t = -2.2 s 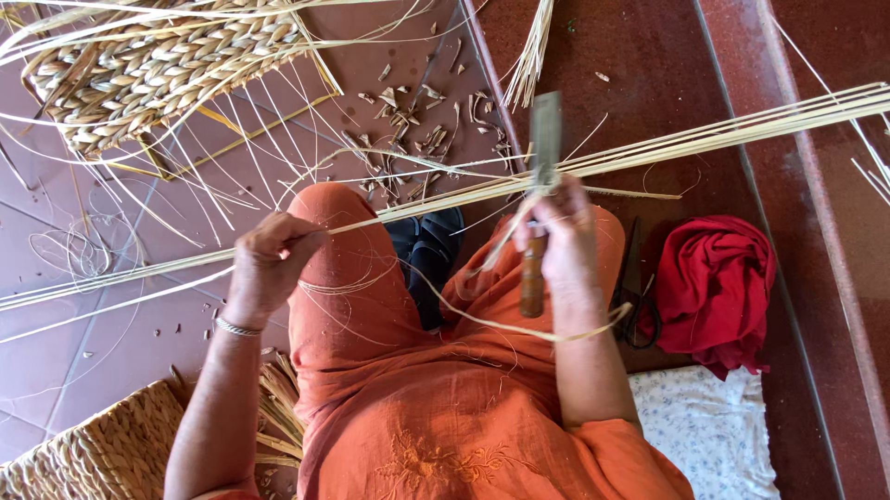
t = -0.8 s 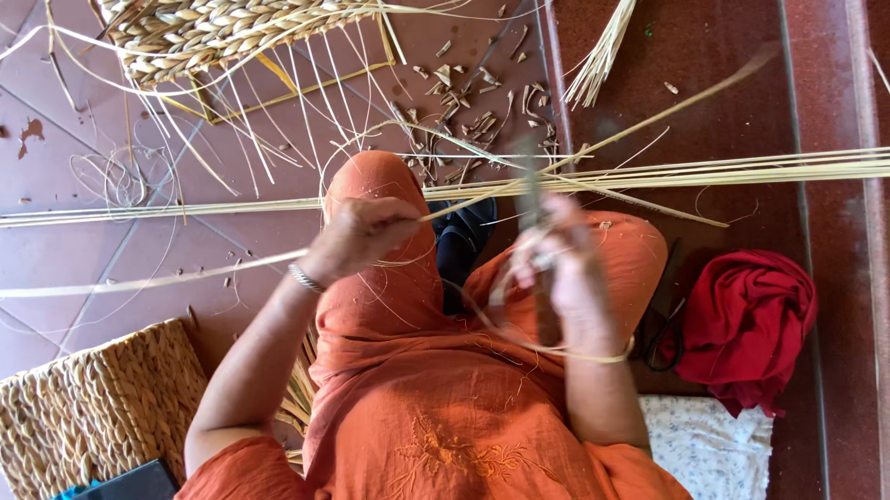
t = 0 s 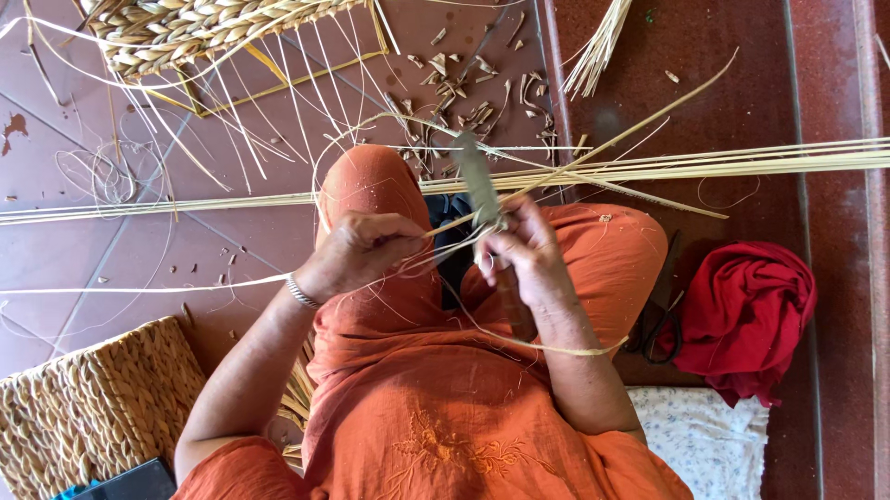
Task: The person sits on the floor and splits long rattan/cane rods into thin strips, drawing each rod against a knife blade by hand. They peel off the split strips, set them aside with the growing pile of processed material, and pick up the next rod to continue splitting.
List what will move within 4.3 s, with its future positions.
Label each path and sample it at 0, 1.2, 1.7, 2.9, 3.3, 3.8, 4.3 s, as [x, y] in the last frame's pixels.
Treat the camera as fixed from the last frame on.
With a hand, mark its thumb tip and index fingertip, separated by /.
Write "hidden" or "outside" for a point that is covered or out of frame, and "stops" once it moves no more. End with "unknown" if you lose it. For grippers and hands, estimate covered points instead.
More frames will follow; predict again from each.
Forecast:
wooden-handled knife: [494, 236] [524, 220] [574, 211] [584, 206] [559, 209] [540, 210] [561, 211]
long thin rattan strip: [445, 228] [450, 217] [418, 206] [396, 193] [398, 178] [405, 186] [452, 192]
left hand: [415, 246]/[422, 240] [411, 233]/[412, 228] [348, 220]/[352, 218] [496, 194]/[490, 184] [477, 193]/[482, 181] [516, 213]/[516, 196] [442, 193]/[433, 181]
right hand: [488, 233]/[492, 218] [519, 211]/[524, 205] [572, 202]/[575, 194] [589, 196]/[594, 193] [557, 202]/[564, 196] [535, 210]/[546, 198] [567, 201]/[568, 190]

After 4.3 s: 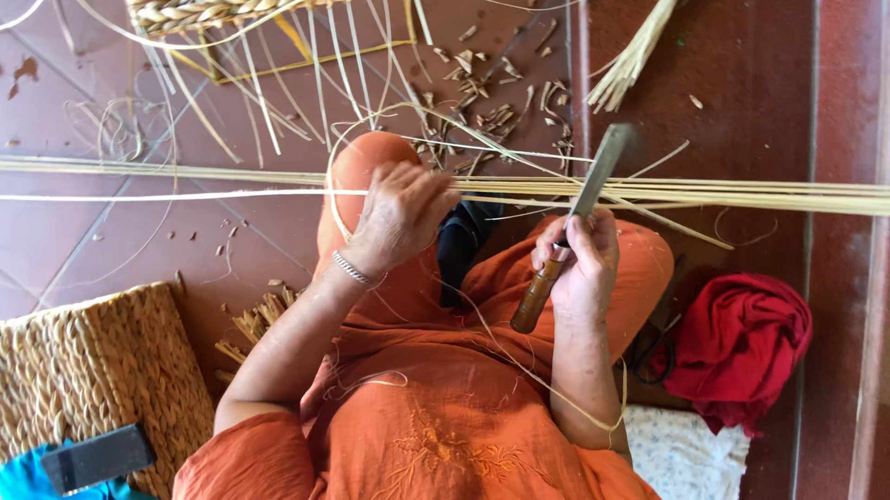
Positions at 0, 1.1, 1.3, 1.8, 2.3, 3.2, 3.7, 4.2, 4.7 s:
wooden-handled knife: [572, 228] [718, 231] [715, 245] [610, 212] [635, 261] [512, 304] [650, 341] [511, 258] [498, 228]
long thin rattan strip: [466, 196] [420, 183] [425, 173] [348, 169] [428, 261] [315, 92] outside [504, 181] [543, 185]
left hand: [455, 197]/[448, 183] [398, 187]/[397, 185] [414, 176]/[408, 172] [464, 226]/[461, 213] [345, 195]/[354, 218] [139, 5]/[166, 8] [776, 151]/[820, 173] [427, 214]/[435, 212] [379, 237]/[388, 248]
right hand: [579, 219]/[581, 208] [731, 220]/[762, 198] [744, 234]/[727, 215] [628, 201]/[594, 168] [646, 265]/[624, 208] [528, 272]/[499, 229] [668, 344]/[667, 285] [516, 247]/[501, 192] [495, 219]/[497, 202]

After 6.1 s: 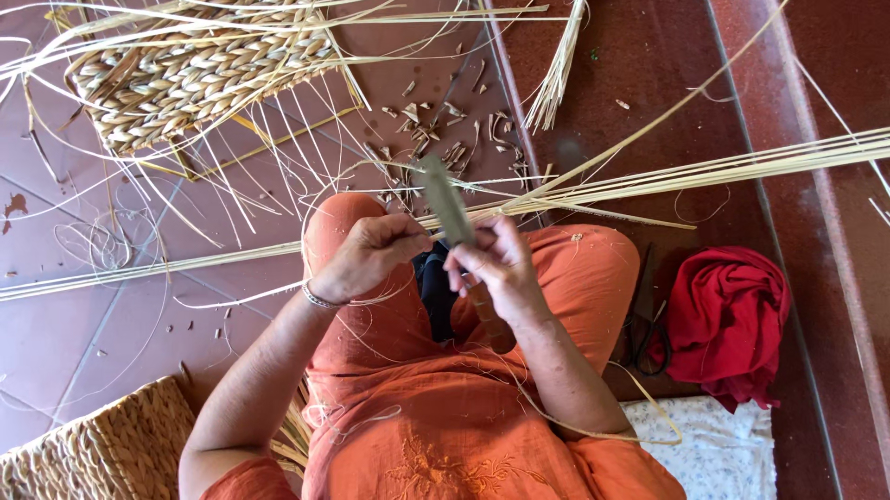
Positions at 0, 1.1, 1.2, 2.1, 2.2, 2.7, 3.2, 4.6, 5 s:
wooden-handled knife: [466, 253] [591, 207] [551, 232] [486, 239] [505, 233] [556, 222] [475, 258] [535, 240] [555, 233]
long thin rattan strip: [515, 203] [464, 184] [463, 190] [447, 226] [450, 226] [455, 225] [448, 242] [454, 248] [452, 237]
left hand: [424, 243]/[430, 245] [280, 254]/[285, 263] [284, 255]/[291, 263] [400, 240]/[397, 237] [388, 245]/[386, 242] [348, 256]/[348, 258] [432, 247]/[429, 242] [372, 269]/[370, 268] [341, 262]/[336, 262]
right hand: [462, 247]/[468, 231] [590, 199]/[588, 179] [551, 216]/[542, 195] [484, 227]/[486, 225] [498, 223]/[500, 225] [547, 208]/[552, 211] [478, 249]/[485, 246] [535, 229]/[538, 227] [555, 218]/[558, 216]

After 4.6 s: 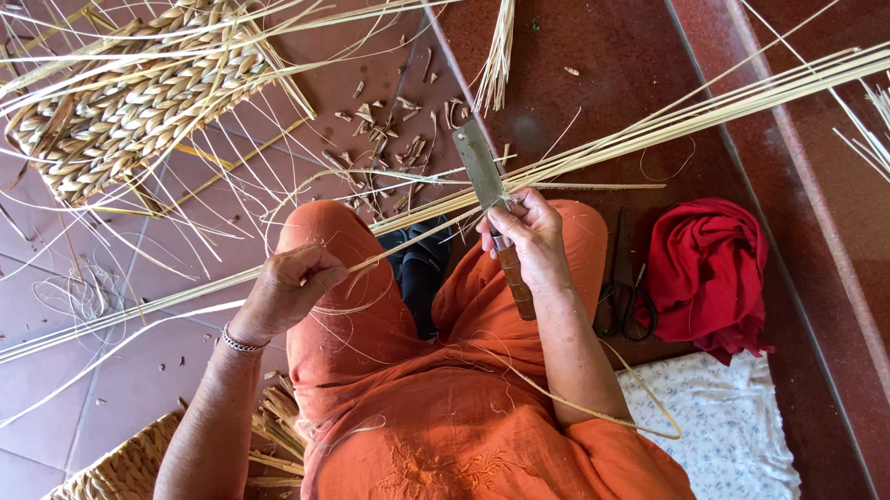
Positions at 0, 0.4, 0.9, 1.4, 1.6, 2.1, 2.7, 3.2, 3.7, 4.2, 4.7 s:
wooden-handled knife: [496, 218] [516, 208] [520, 204] [465, 243] [488, 227] [509, 216] [471, 241] [534, 205] [495, 221] [451, 238] [455, 232]
long thin rattan strip: [417, 239] [414, 228] [407, 237] [422, 238] [420, 239] [412, 230] [426, 241] [423, 236] [433, 227] [416, 239] [407, 241]
left hand: [338, 274]/[336, 273] [307, 272]/[302, 273] [305, 276]/[300, 239] [407, 248]/[401, 243] [376, 263]/[375, 260] [324, 262]/[324, 257] [396, 260]/[393, 259] [350, 273]/[346, 271] [406, 249]/[408, 235] [395, 251]/[402, 242] [380, 265]/[382, 255]
right hand: [495, 207]/[498, 205] [514, 193]/[517, 190] [514, 191]/[518, 188] [463, 233]/[464, 226] [481, 221]/[484, 216] [504, 206]/[510, 196] [466, 236]/[471, 226] [532, 195]/[539, 181] [487, 216]/[493, 201] [448, 234]/[452, 224] [453, 225]/[456, 225]

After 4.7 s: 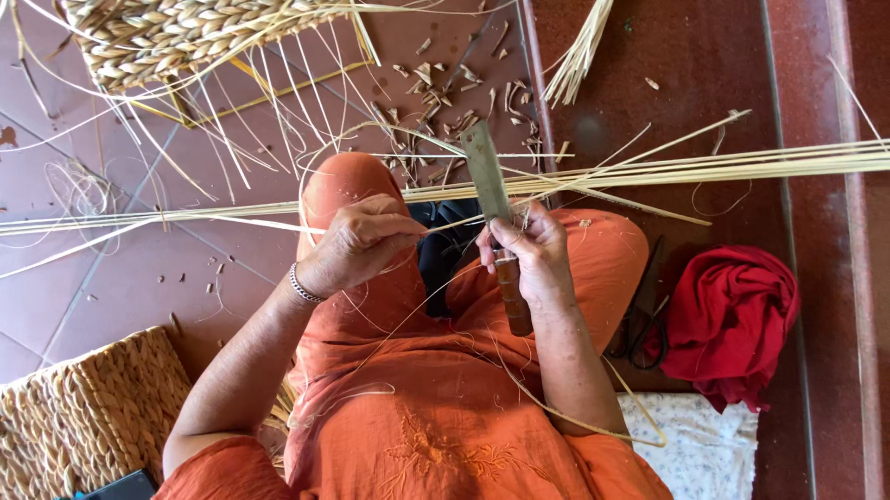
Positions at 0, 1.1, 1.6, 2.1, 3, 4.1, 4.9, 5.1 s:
wooden-handled knife: [498, 228] [584, 218] [700, 218] [552, 216] [660, 209] [522, 250] [542, 237] [528, 248]
long thin rattan strip: [448, 225] [466, 227] [438, 212] [379, 194] [392, 175] [479, 175] [482, 214] [477, 212]
left hand: [415, 242]/[421, 234] [382, 247]/[388, 240] [363, 225]/[369, 216] [466, 198]/[479, 184] [366, 153]/[361, 151] [466, 161]/[483, 170] [456, 241]/[461, 186] [459, 211]/[459, 203]
right hand: [498, 220]/[500, 221] [590, 211]/[593, 210] [716, 202]/[713, 198] [563, 217]/[546, 168] [678, 209]/[644, 181] [518, 220]/[497, 167] [544, 221]/[542, 175] [526, 241]/[540, 185]

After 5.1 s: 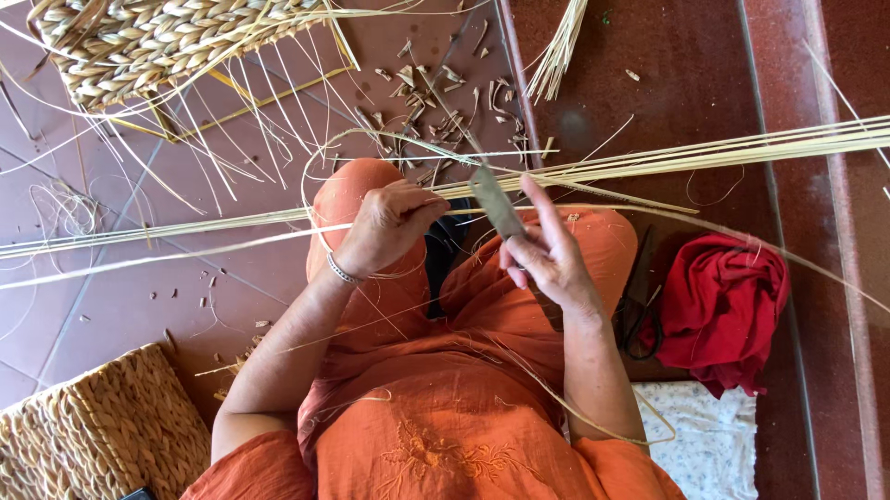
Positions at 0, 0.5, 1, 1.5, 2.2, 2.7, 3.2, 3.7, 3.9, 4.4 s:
wooden-handled knife: [515, 244] [522, 241] [726, 221] [826, 307] [514, 246] [658, 212] [507, 262] [644, 210] [662, 229] [504, 240]
long thin rattan strip: [462, 211] [471, 215] [437, 204] [329, 124] [470, 186] [412, 203] [440, 221] [419, 198] [407, 196] [416, 212]
left hand: [444, 211]/[443, 202] [455, 220]/[452, 219] [412, 203]/[409, 203] [298, 121]/[300, 123] [451, 193]/[454, 185] [356, 217]/[362, 205] [425, 227]/[425, 221] [389, 214]/[389, 207] [359, 211]/[358, 204] [372, 227]/[371, 218]
right hand: [512, 238]/[523, 181] [515, 240]/[523, 193] [754, 196]/[798, 174] [883, 263]/[867, 263] [524, 227]/[507, 174] [679, 203]/[671, 142] [501, 262]/[521, 195] [647, 197]/[690, 159] [680, 202]/[709, 156] [488, 240]/[494, 191]

